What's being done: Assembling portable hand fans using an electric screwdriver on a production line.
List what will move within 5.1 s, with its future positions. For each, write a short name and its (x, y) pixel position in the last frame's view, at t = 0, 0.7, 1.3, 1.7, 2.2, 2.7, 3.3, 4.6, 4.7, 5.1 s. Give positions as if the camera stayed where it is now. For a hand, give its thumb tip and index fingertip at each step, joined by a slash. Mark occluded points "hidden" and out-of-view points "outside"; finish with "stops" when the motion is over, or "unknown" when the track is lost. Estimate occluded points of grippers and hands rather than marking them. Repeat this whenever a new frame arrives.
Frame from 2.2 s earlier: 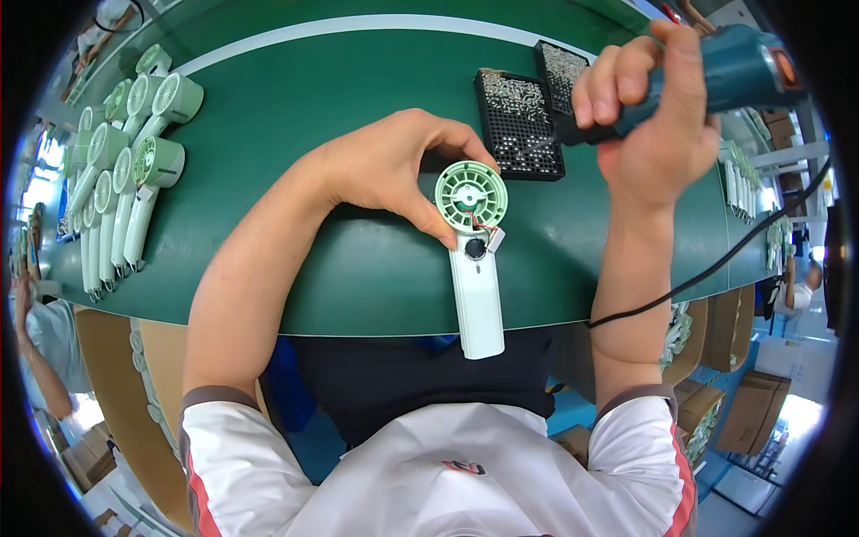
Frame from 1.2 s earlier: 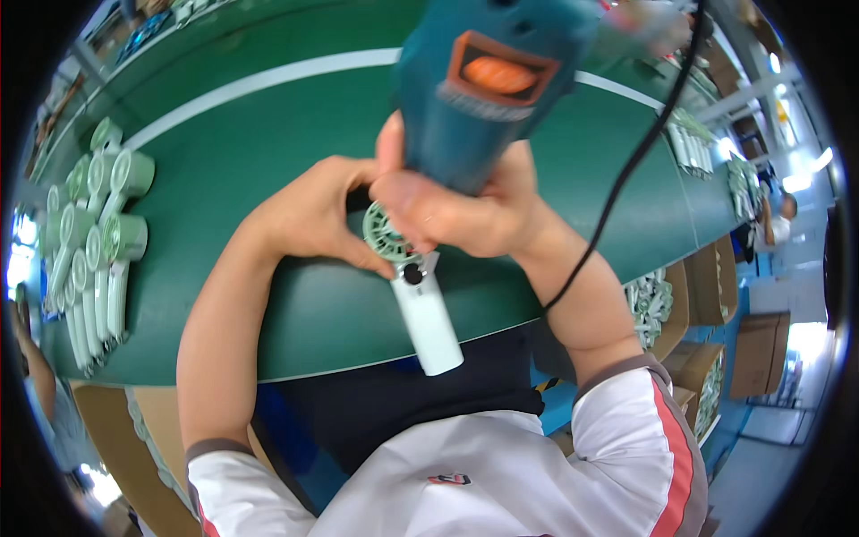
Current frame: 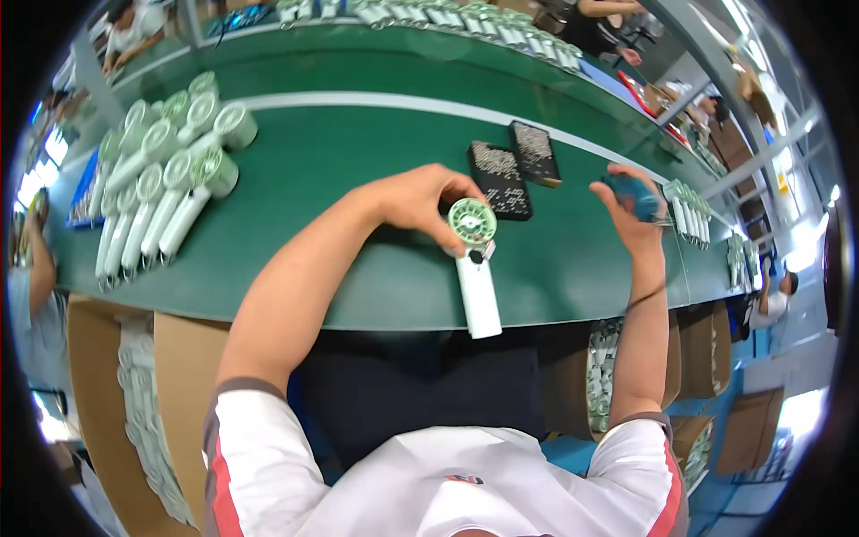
mint-green handheld fan: (475, 267) (485, 252) (508, 224) (508, 226) (647, 192) (658, 195) (667, 203) stops
teal electric screwdriver: (631, 196) (582, 224) stops
left hand: (456, 257)/(483, 214) (468, 234)/(475, 197) (457, 157)/(478, 166) (445, 151)/(475, 164) (423, 149)/(430, 145) (416, 155)/(420, 150) (443, 171)/(434, 157) (124, 187)/(124, 175) stops
right hand: (601, 187)/(611, 168) (571, 256)/(571, 222) (545, 268)/(549, 235) (541, 272)/(550, 238) (646, 220)/(660, 210) (654, 212)/(668, 206) (573, 131)/(571, 124) (563, 163)/(564, 154) stops

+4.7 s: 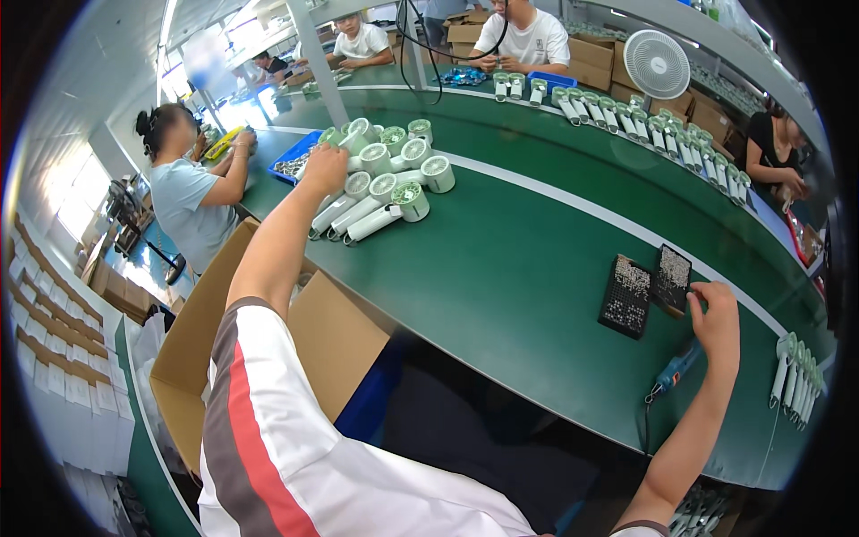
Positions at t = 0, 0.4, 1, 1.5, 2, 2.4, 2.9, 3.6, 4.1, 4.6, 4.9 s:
mint-green handheld fan: (356, 165) (357, 165) (412, 116) (613, 246) (611, 249) (579, 285) (554, 328) (577, 344) (569, 350) (557, 353) (554, 355)
left hand: (337, 169)/(341, 159) (339, 168)/(342, 158) (413, 143)/(405, 129) (612, 267)/(609, 263) (593, 259)/(622, 241) (544, 299)/(529, 183) (527, 358)/(538, 288) (558, 373)/(565, 312) (548, 374)/(556, 318) (538, 375)/(547, 317) (539, 376)/(548, 318)
right hand: (694, 296)/(698, 288) (692, 298)/(696, 288) (672, 291)/(673, 278) (605, 319)/(633, 282) (613, 321)/(640, 286) (603, 339)/(615, 304) (580, 358)/(585, 317) (571, 362)/(585, 329) (562, 368)/(577, 333) (553, 371)/(568, 347) (556, 373)/(572, 352)

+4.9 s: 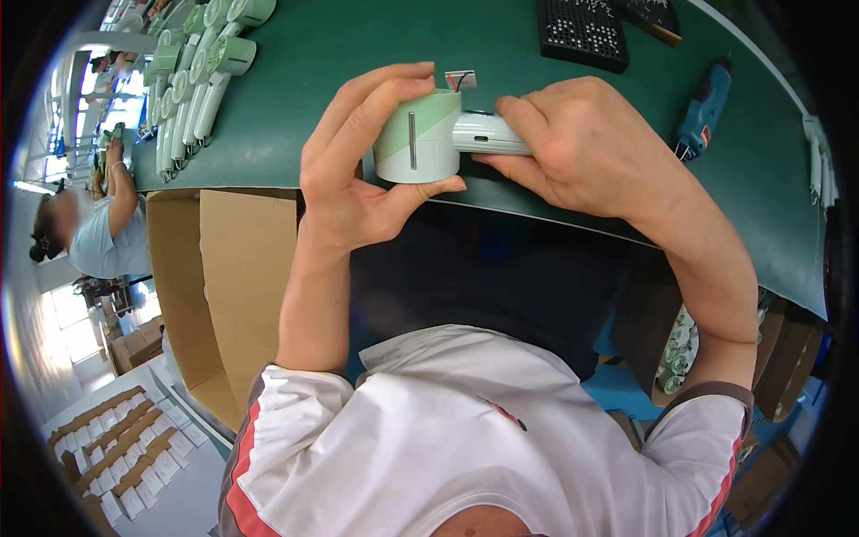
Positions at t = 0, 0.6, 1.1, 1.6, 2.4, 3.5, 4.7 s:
mint-green handheld fan: (471, 133) (492, 171) (536, 295) (544, 348) (538, 376) (540, 367) (546, 359)
left hand: (468, 174)/(429, 78) (506, 218)/(515, 196) (514, 324)/(534, 301) (516, 388)/(526, 340) (501, 401)/(514, 352) (512, 388)/(507, 354) (516, 376)/(515, 339)
right hand: (505, 156)/(516, 117) (477, 201)/(527, 154) (539, 344)/(550, 275) (561, 381)/(539, 299) (517, 406)/(519, 351) (533, 404)/(525, 342) (572, 383)/(536, 333)

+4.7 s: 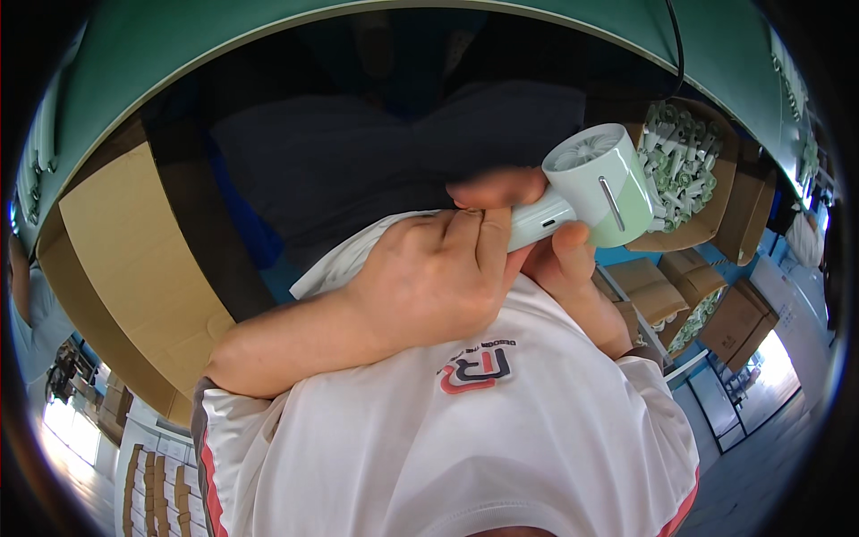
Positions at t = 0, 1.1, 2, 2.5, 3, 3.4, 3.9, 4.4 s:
mint-green handheld fan: (542, 219) (545, 215) (339, 103) (362, 86) (260, 12) outside outside outside
left hand: (502, 251)/(489, 202) (512, 243)/(497, 196) (305, 161)/(412, 161) (305, 141)/(404, 120) (193, 78)/(323, 15) (216, 18)/outside outside outside
right hand: (595, 243)/(517, 187) (544, 260)/(525, 189) (338, 223)/(362, 48) (371, 164)/(369, 38) (453, 106)/outside (366, 156)/(374, 50) (389, 97)/(415, 9) (428, 54)/outside

